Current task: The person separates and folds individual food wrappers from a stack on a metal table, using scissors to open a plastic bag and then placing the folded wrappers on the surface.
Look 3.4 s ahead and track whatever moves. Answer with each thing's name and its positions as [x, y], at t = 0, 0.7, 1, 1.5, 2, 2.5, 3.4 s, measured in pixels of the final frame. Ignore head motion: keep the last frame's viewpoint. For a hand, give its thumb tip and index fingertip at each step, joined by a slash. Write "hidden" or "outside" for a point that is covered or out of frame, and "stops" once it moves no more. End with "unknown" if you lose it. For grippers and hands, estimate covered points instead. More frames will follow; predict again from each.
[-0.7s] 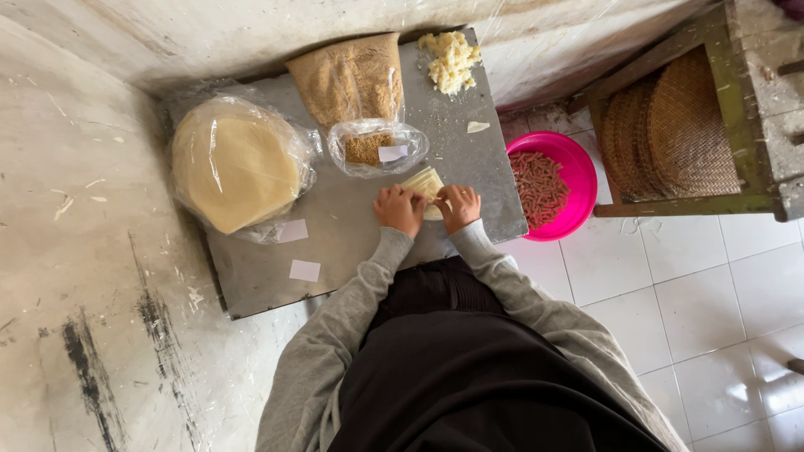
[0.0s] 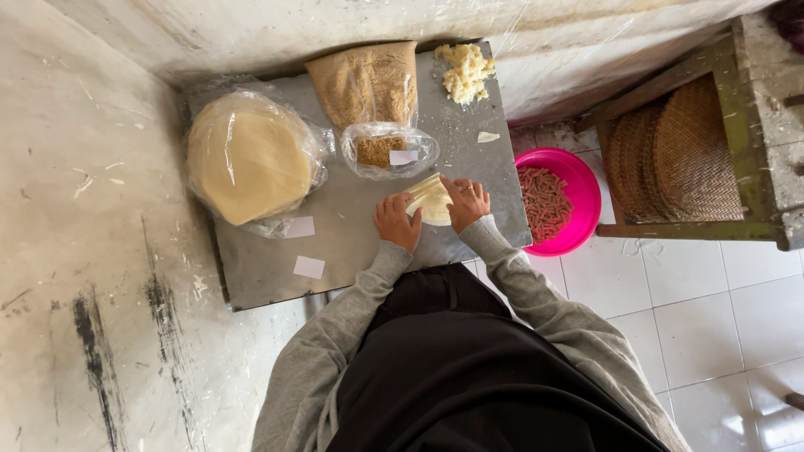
small rolled pale food wrapper: [498, 194] [564, 189] hidden hidden hidden hidden hidden
right hand: [454, 207]/[444, 179] [572, 184]/[580, 173] [489, 152]/[486, 133] [485, 118]/[463, 96] [468, 160]/[457, 159] [463, 196]/[445, 193] [465, 219]/[447, 191]

